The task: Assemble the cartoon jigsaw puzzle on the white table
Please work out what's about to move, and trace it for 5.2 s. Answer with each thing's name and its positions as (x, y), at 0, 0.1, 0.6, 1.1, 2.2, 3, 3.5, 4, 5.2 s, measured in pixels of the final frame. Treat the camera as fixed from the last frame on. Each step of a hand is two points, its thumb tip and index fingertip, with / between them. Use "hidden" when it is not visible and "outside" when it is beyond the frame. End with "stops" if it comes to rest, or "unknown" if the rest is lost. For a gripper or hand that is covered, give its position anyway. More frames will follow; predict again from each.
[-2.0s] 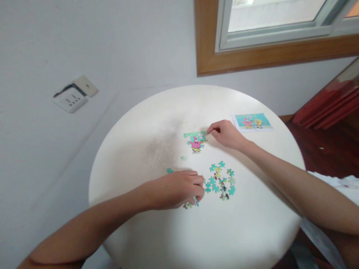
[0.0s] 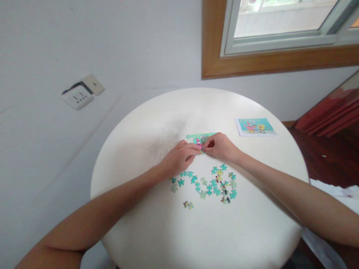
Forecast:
left hand: (194, 156)/(203, 155) (194, 156)/(203, 155) (194, 156)/(205, 153) (194, 155)/(206, 152) (184, 137)/(187, 133) (187, 144)/(187, 147) (197, 159)/(201, 161) (185, 141)/(188, 140) (185, 141)/(189, 141)
right hand: (205, 150)/(205, 152) (205, 150)/(205, 152) (211, 137)/(212, 143) (212, 135)/(213, 141) (213, 134)/(214, 140) (215, 134)/(215, 140) (214, 134)/(214, 140) (218, 136)/(215, 136) (226, 177)/(223, 181)

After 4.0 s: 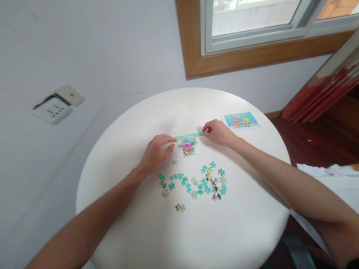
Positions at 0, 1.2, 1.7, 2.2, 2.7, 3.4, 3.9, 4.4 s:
turquoise patterned puzzle piece: (215, 181) hidden hidden hidden (210, 178) (199, 139) (199, 138) (199, 141)
left hand: (172, 144)/(176, 142) (173, 144)/(177, 144) (173, 145)/(177, 144) (173, 145)/(177, 144) (173, 145)/(177, 144) (179, 148)/(183, 148) (180, 150)/(184, 150) (180, 151)/(187, 149)
right hand: (205, 135)/(203, 135) (215, 175)/(214, 179) (216, 176)/(212, 178) (215, 175)/(213, 178) (215, 176)/(214, 180) (198, 140)/(199, 141) (200, 137)/(199, 138) (199, 140)/(199, 140)

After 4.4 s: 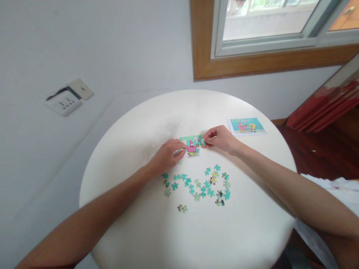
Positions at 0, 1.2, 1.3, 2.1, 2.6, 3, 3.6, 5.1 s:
left hand: (185, 151)/(192, 150) (192, 160)/(199, 151) (192, 160)/(199, 151) (192, 160)/(199, 151) (192, 160)/(198, 151) (192, 160)/(199, 151) (191, 157)/(198, 149) (173, 139)/(176, 138)
right hand: (204, 142)/(204, 142) (203, 147)/(202, 151) (202, 147)/(202, 150) (208, 145)/(200, 150) (208, 146)/(199, 150) (208, 146)/(200, 151) (207, 146)/(200, 151) (213, 139)/(206, 142)

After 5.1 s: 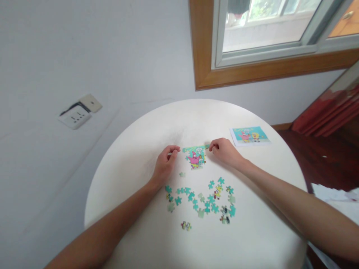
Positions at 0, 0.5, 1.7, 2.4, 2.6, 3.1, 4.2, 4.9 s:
puzzle piece with black patch: (224, 210) (224, 210) (224, 210) (224, 210) (224, 210) (225, 209) (204, 160) (203, 164)
left hand: (176, 151)/(180, 149) (177, 151)/(180, 150) (178, 152)/(180, 151) (178, 151)/(180, 150) (178, 151)/(180, 150) (179, 151)/(181, 150) (192, 167)/(201, 165) (195, 172)/(202, 167)
right hand: (216, 149)/(210, 153) (216, 149)/(210, 152) (218, 146)/(212, 149) (218, 145)/(212, 148) (213, 154)/(206, 157) (229, 209)/(231, 217) (207, 162)/(206, 164) (206, 164)/(206, 164)

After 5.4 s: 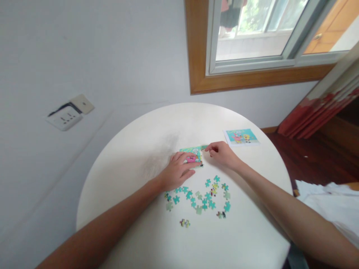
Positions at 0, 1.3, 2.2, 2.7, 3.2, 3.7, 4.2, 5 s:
yellow, white and red puzzle piece: hidden hidden (212, 188) (204, 178) (204, 156) (205, 163) stops
left hand: (194, 172)/(202, 165) (193, 167)/(197, 158) (192, 167)/(197, 160) (192, 167)/(197, 159) (192, 171)/(199, 163) stops
right hand: (212, 152)/(206, 152) (213, 149)/(207, 150) (215, 194)/(214, 193) (207, 181)/(204, 183) (205, 156)/(203, 157) (206, 162)/(205, 164) (207, 162)/(205, 164) (210, 162)/(203, 166)

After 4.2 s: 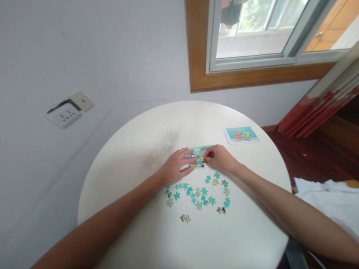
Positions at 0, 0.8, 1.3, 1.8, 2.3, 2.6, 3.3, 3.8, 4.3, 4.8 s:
yellow and turquoise puzzle piece: (215, 182) (215, 182) (215, 182) (215, 182) (215, 181) (211, 167) (207, 152) (207, 151) (207, 150) (214, 151)
right hand: (206, 159)/(204, 162) (210, 159)/(202, 164) (214, 168)/(209, 173) (219, 184)/(214, 182) (219, 181)/(216, 184) (217, 170)/(214, 173) (210, 151)/(209, 153) (210, 150)/(209, 151) (209, 148)/(207, 149) (218, 151)/(216, 154)

